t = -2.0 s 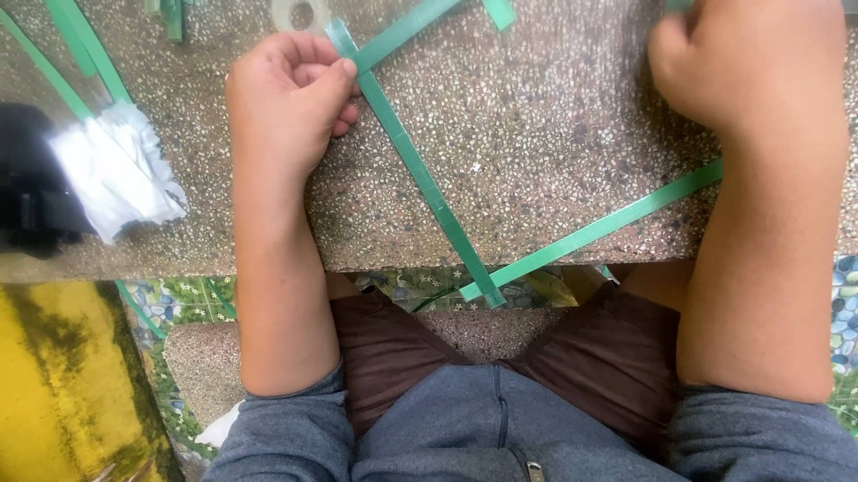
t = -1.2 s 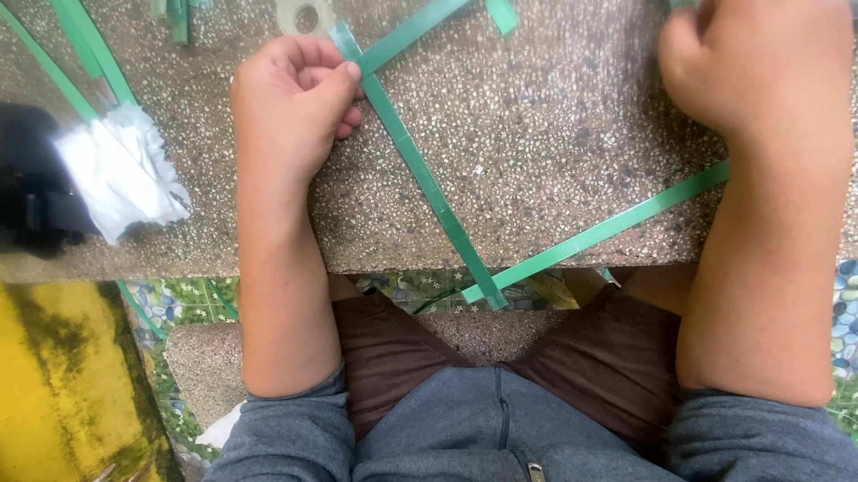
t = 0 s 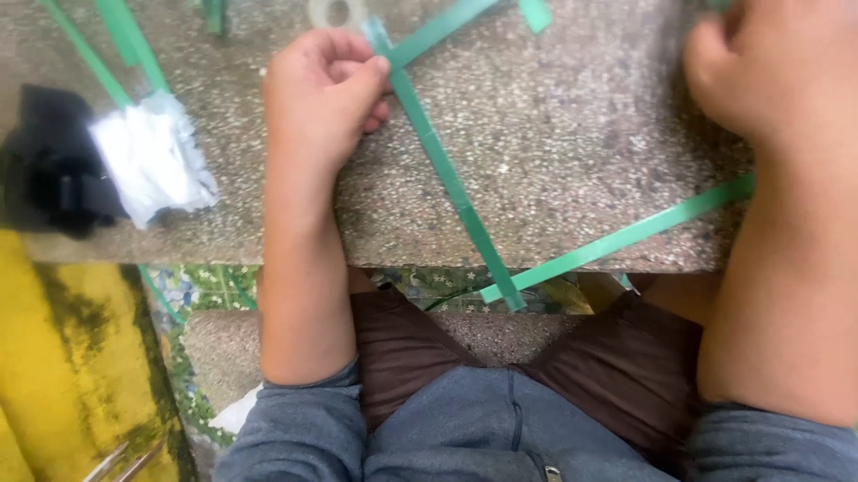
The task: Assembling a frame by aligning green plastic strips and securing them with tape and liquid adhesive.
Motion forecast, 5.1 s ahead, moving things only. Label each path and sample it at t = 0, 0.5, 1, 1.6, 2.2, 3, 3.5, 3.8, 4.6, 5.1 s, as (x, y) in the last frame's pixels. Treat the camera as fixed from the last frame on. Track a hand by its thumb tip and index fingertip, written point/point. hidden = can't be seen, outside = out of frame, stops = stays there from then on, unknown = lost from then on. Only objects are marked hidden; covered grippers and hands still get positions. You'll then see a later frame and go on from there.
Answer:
right hand: (714, 18)/(751, 59) (718, 20)/(721, 54) (651, 60)/(646, 9) (698, 30)/(715, 51) (698, 23)/(725, 58) (697, 25)/(716, 66) (645, 52)/(646, 36) (539, 124)/(498, 73) (493, 187)/(455, 150) (491, 189)/(454, 153)

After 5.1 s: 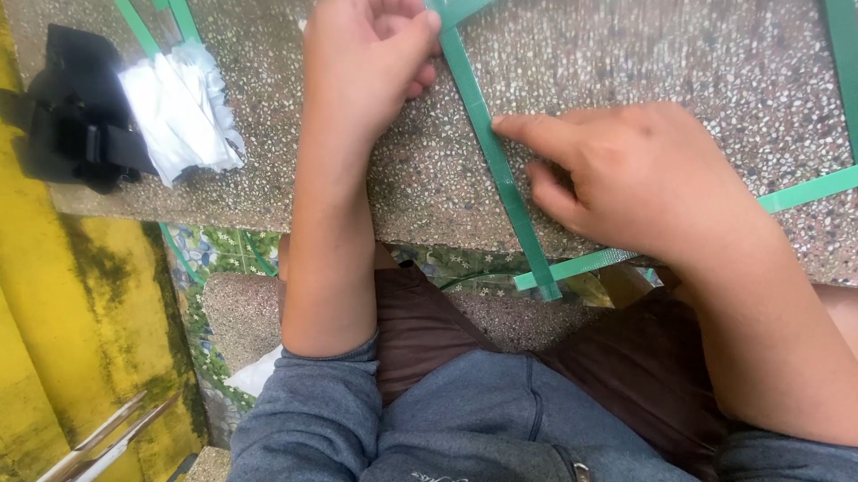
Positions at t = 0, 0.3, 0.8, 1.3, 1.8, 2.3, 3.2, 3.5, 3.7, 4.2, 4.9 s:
green plastic strip frame: (492, 147) (492, 148) (492, 148) (489, 142) (484, 132) (495, 125) (491, 126) (490, 128) stops
left hand: (426, 16)/(423, 12) (427, 14)/(424, 11) (424, 16)/(426, 16) (425, 3)/(428, 13) outside outside (414, 7)/outside (416, 0)/outside outside outside outside
right hand: (542, 169)/(505, 126) (540, 169)/(505, 127) (537, 214)/(565, 201) (489, 169)/(513, 145) (493, 170)/(513, 167) (502, 155)/(522, 156) (501, 158)/(521, 157) (500, 157)/(521, 160) (508, 158)/(516, 154) (572, 255)/(620, 241) (570, 256)/(612, 247)

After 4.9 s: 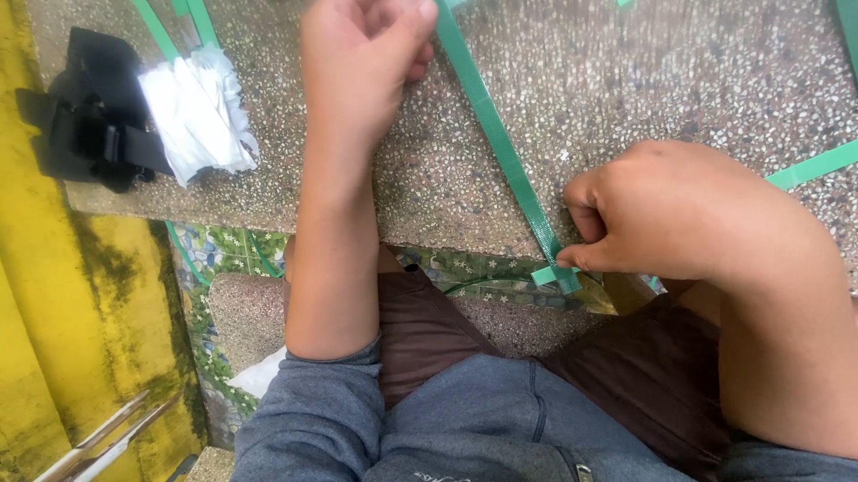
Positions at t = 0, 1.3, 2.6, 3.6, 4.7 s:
right hand: (575, 261)/(617, 253) (581, 281)/(615, 247) (568, 261)/(613, 250) stops

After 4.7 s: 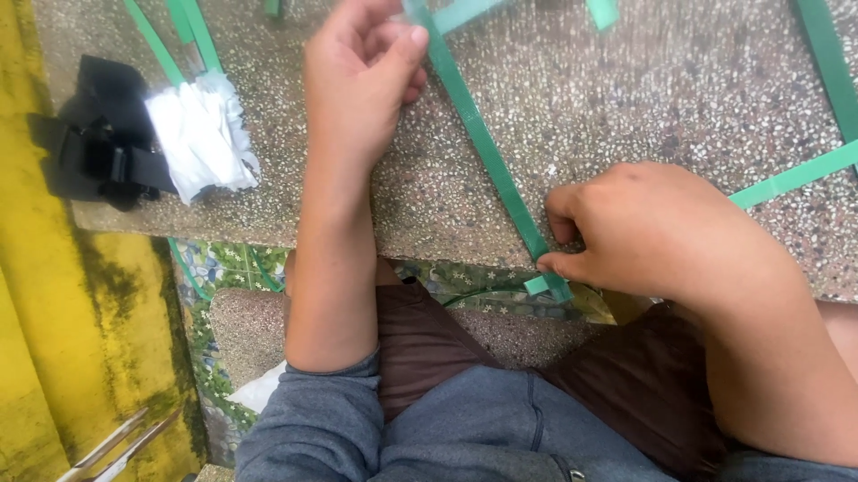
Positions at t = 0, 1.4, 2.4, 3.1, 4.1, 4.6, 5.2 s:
green plastic strip frame: (489, 155) (486, 170) (465, 165) (469, 181) (482, 202) (475, 193) (434, 144)
left hand: (416, 31)/(411, 4) (421, 53)/outside (442, 37)/(433, 26) (452, 62)/outside (465, 96)/(483, 37) (457, 88)/(478, 42) (581, 2)/(529, 8)
right hand: (553, 267)/(595, 251) (791, 4)/outside (767, 83)/(823, 49) (759, 29)/outside (830, 67)/outside (844, 69)/outside outside

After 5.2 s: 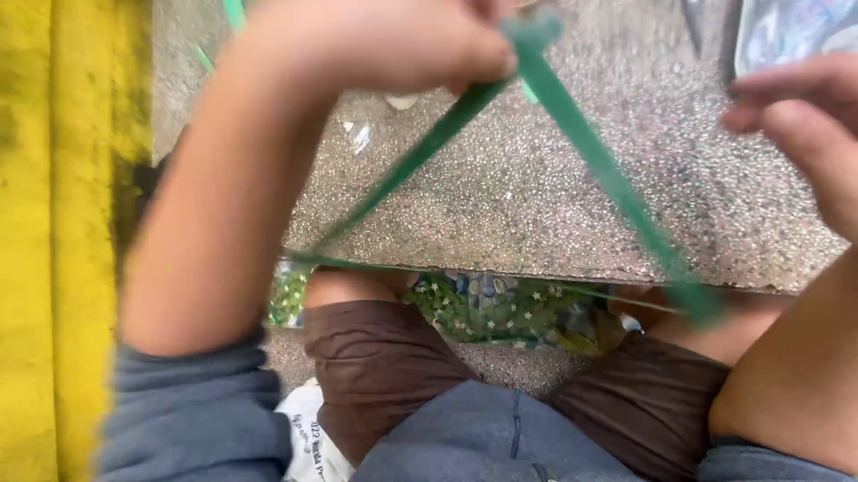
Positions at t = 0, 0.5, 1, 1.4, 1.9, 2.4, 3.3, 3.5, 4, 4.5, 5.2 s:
green plastic strip frame: (422, 150) (556, 221) (477, 178) (502, 118) (595, 138) (617, 197) (582, 166) (577, 180) (566, 172) (564, 163) (563, 159)
left hand: (502, 69)/(471, 72) (646, 110)/(647, 115) (335, 191)/(292, 156) (375, 216)/(377, 210) (363, 148)/(371, 124) outside (466, 133)/(437, 116) (466, 138)/(440, 117) (448, 132)/(445, 135) (454, 145)/(452, 135) (460, 150)/(453, 134)
right hand: (771, 102)/(741, 80) (631, 127)/(629, 159) (609, 144)/(608, 164) (655, 101)/(649, 120) (757, 63)/(747, 82) (722, 109)/(720, 122) (714, 114)/(740, 111) (723, 131)/(726, 146) (527, 197)/(524, 168) (517, 176)/(518, 169) (511, 183)/(517, 161)

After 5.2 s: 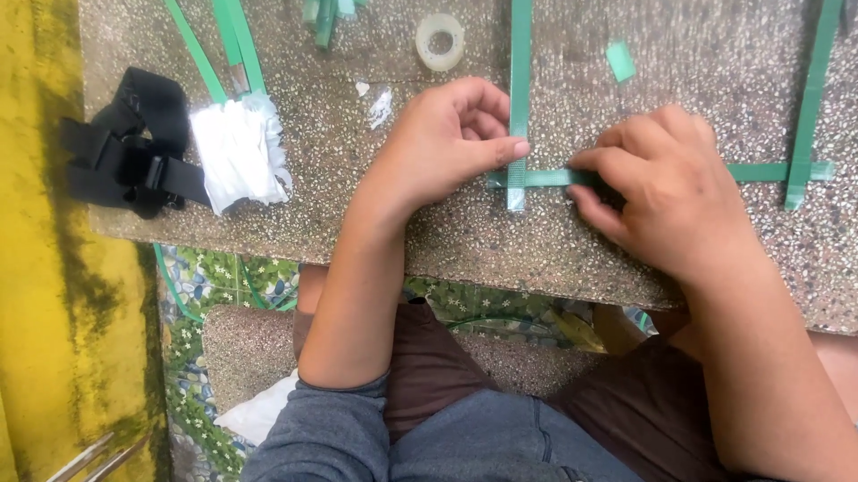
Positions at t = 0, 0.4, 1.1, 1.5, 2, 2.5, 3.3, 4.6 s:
green plastic strip frame: (654, 175) (654, 174) (656, 187) (653, 201) (657, 185) (655, 180) (650, 182) (648, 184)
left hand: (522, 153)/(513, 129) (517, 145)/(512, 134) (521, 141)/(519, 120) (524, 137)/(519, 117) (524, 144)/(518, 127) (522, 166)/(512, 141) (504, 180)/(500, 170) (524, 231)/(531, 165)
right hand: (570, 193)/(582, 166) (578, 177)/(593, 167) (577, 191)/(580, 190) (562, 219)/(569, 194) (559, 207)/(572, 190) (563, 189)/(580, 177) stops

